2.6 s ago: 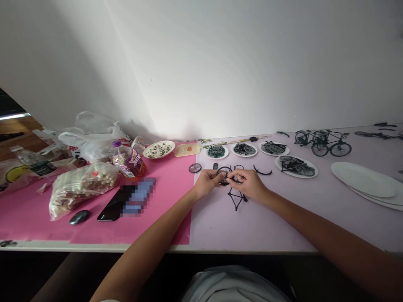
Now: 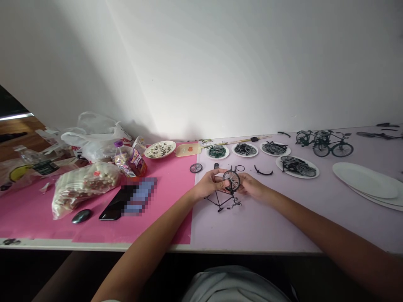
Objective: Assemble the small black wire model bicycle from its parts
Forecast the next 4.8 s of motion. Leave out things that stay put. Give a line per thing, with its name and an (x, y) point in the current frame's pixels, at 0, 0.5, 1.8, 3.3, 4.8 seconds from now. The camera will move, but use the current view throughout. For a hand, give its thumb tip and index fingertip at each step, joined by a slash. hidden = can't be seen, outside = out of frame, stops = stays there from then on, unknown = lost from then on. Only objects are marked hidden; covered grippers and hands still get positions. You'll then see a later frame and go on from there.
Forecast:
black model bicycle frame with wheel: (226, 190) (226, 191) (226, 191) (211, 176) (212, 177)
left hand: (231, 183)/(230, 175) (231, 183)/(230, 174) (231, 185)/(231, 174) (217, 165)/(216, 169) (219, 166)/(216, 170)
right hand: (230, 181)/(237, 185) (230, 180)/(235, 185) (232, 182)/(234, 184) (235, 173)/(235, 175) (248, 176)/(247, 177)

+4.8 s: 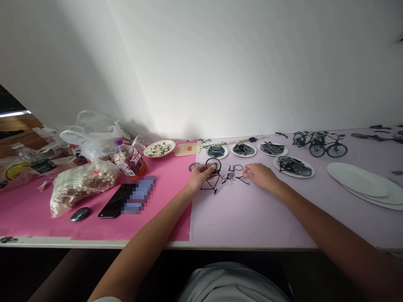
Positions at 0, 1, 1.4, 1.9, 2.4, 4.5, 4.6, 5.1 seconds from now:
black model bicycle frame with wheel: (211, 176) (212, 176) (212, 177) (212, 177) (214, 178) (226, 180) stops
small thin wire bicycle part: hidden (249, 172) (247, 174) (245, 170) (242, 171) (238, 182) stops
left hand: (217, 165)/(214, 169) (218, 166)/(215, 170) (218, 166)/(215, 170) (219, 167)/(216, 170) (223, 173)/(220, 172) unknown
right hand: (246, 175)/(245, 176) (240, 179)/(245, 177) (240, 177)/(243, 180) (238, 164)/(238, 171) (233, 170)/(232, 170) (227, 176)/(224, 178) stops

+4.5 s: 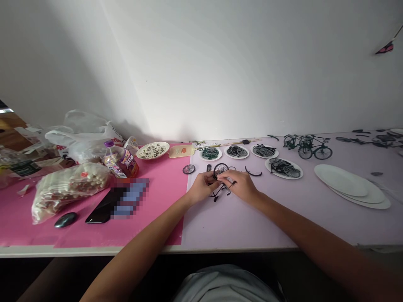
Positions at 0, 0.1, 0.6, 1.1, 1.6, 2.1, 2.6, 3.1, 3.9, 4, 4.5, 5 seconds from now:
black model bicycle frame with wheel: (219, 182) (219, 182) (219, 183) (219, 183) (217, 183) (218, 185) (218, 187) (204, 170) stops
right hand: (221, 178)/(217, 181) (221, 178)/(217, 180) (223, 178)/(218, 180) (221, 177)/(218, 169) (225, 175)/(220, 167) (226, 175)/(220, 167) (226, 173)/(221, 168) (236, 162)/(233, 167) (229, 182)/(228, 186) stops

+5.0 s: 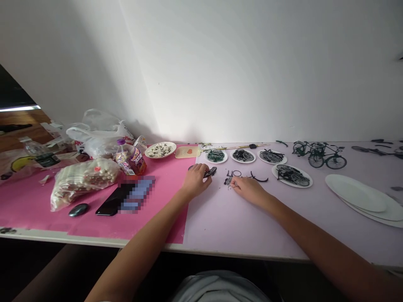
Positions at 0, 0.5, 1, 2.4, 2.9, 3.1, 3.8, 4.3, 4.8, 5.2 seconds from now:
black model bicycle frame with wheel: (208, 173) (208, 172) (210, 173) (218, 177) stops
left hand: (209, 177)/(208, 173) (207, 176)/(208, 174) (213, 177)/(210, 177) (225, 183)/(216, 183) stops
right hand: (235, 186)/(233, 188) (232, 186)/(230, 187) (227, 181)/(228, 185) (224, 181)/(224, 182) stops

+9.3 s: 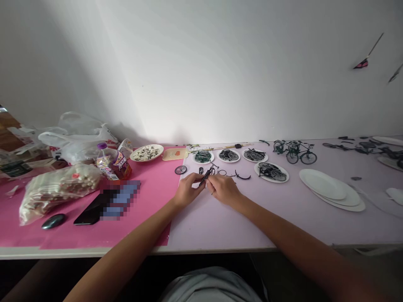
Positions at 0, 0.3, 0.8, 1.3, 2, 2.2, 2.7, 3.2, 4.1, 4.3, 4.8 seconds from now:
black model bicycle frame with wheel: (206, 175) (206, 175) (205, 175) (200, 172) (192, 170) (195, 170) (193, 173) (198, 175) (198, 173) stops
small thin wire bicycle part: (212, 188) (211, 185) (212, 185) (215, 184) (214, 190) (212, 194) (203, 218) (205, 213) (209, 204) (211, 199) (208, 188)
left hand: (205, 182)/(203, 179) (205, 183)/(203, 179) (205, 182)/(203, 179) (201, 177)/(198, 175) (193, 174)/(192, 171) (195, 176)/(193, 174) (197, 178)/(193, 180) (199, 181)/(197, 181) (200, 180)/(198, 180) (199, 179)/(197, 181) (200, 177)/(195, 179)
right hand: (208, 181)/(210, 186) (207, 182)/(209, 183) (210, 179)/(211, 187) (209, 181)/(214, 188) (207, 189)/(213, 195) (206, 193)/(212, 199) (196, 209)/(200, 212) (200, 209)/(205, 214) (197, 199)/(203, 205) (199, 192)/(203, 198) (198, 184)/(208, 191)

